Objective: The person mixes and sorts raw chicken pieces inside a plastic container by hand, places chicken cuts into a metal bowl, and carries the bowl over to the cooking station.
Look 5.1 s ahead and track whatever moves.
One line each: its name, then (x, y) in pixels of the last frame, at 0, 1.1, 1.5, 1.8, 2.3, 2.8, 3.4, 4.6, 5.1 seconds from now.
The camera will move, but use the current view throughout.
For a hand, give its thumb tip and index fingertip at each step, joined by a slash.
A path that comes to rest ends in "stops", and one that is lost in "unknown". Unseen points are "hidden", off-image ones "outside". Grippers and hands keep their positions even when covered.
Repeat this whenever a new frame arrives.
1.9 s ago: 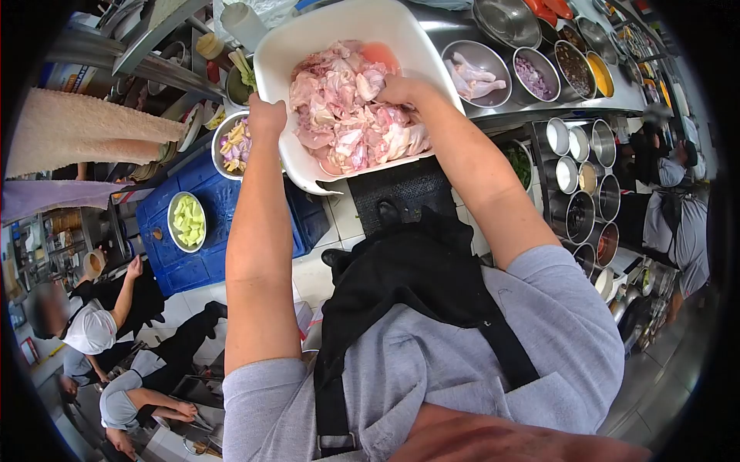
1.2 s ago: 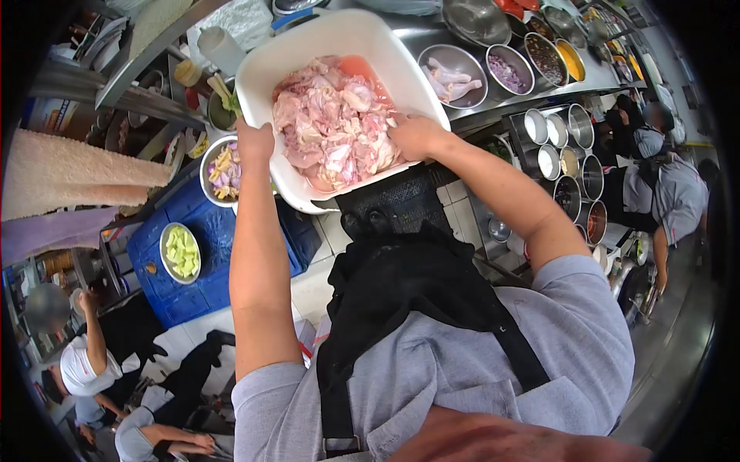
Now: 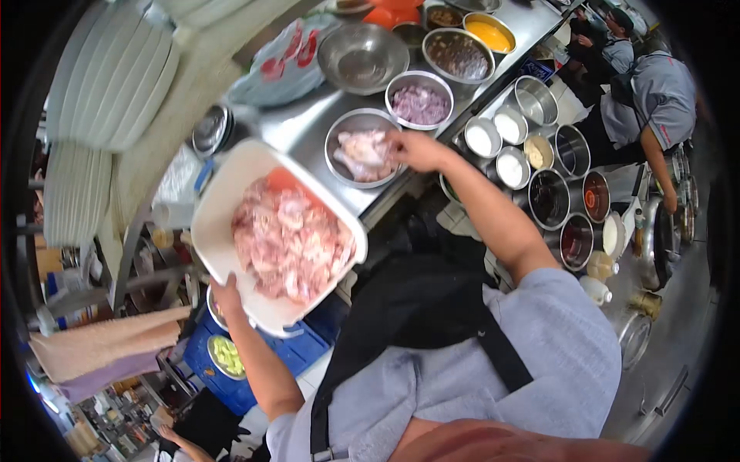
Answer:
raw chicken drumstick: (368, 147) (364, 146) (364, 146) (364, 146) (364, 146) (364, 146) hidden (360, 141) (356, 110)
raw chicken wing: hidden hidden hidden hidden hidden (257, 210) (232, 213) (372, 154) (372, 154)
right hand: (390, 157)/(384, 141) (261, 208)/(253, 206) (269, 213)/(260, 207) (281, 223)/(272, 215) (280, 216)/(272, 204) (262, 215)/(257, 205) (231, 190)/(231, 175) (365, 147)/(349, 131) (362, 118)/(351, 106)

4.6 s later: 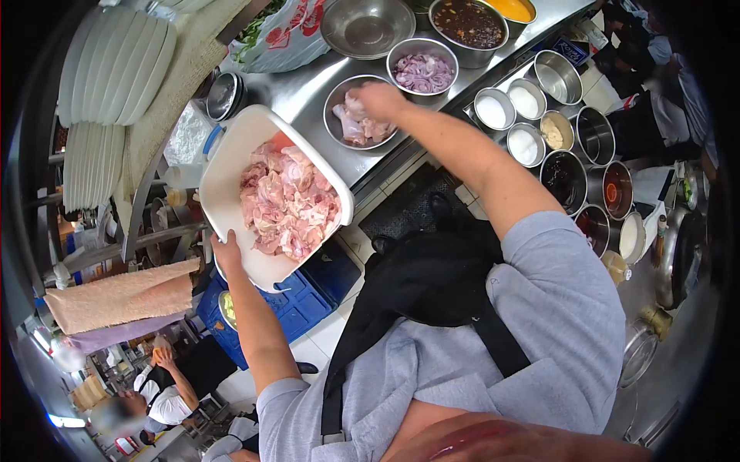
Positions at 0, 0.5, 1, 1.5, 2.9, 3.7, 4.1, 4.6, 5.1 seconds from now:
small metal bowl: (362, 113) (362, 113) (362, 113) (373, 122) (664, 313) (664, 319) (665, 315) (677, 262) (668, 278)
raw chicken drumstick: (361, 106) (347, 76) (356, 112) (362, 116) (672, 336) (674, 333) (663, 302) (674, 248) (666, 260)
raw chicken wing: (365, 122) (365, 122) (358, 132) (367, 135) (661, 343) (666, 341) (661, 319) (675, 275) (668, 291)
left hand: (230, 230)/(218, 231) (232, 229)/(221, 225) (231, 250)/(217, 242) (378, 144)/(376, 140) (650, 312)/(658, 296) (653, 316)/(658, 307) (653, 313)/(658, 305) (666, 264)/(666, 259) (656, 277)/(655, 276)
right hand: (365, 113)/(349, 97) (350, 84)/(341, 72) (373, 132)/(364, 106) (369, 132)/(359, 116) (670, 349)/(675, 342) (673, 344)/(677, 340) (666, 308)/(668, 308) (656, 351)/(658, 345) (655, 317)/(655, 309)

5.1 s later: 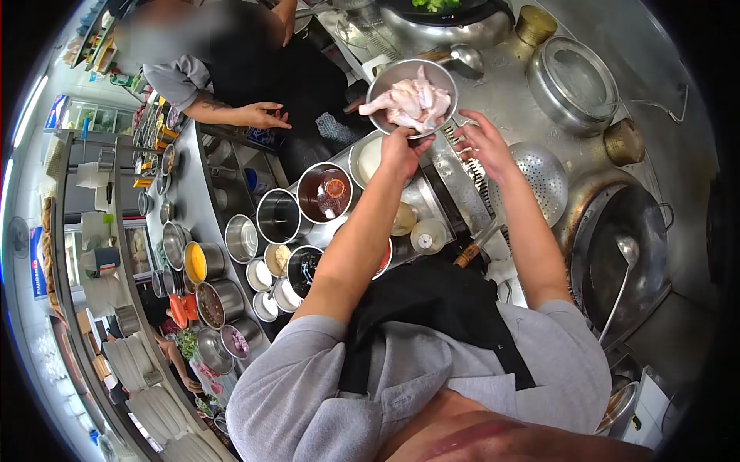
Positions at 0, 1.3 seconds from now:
small metal bowl: (412, 98) (268, 141)
raw chicken drumstick: (391, 102) (258, 153)
raw chicken wing: (427, 98) (274, 135)
left hand: (409, 129)/(415, 122) (273, 148)/(274, 143)
right hand: (467, 127)/(462, 117) (496, 155)/(491, 150)

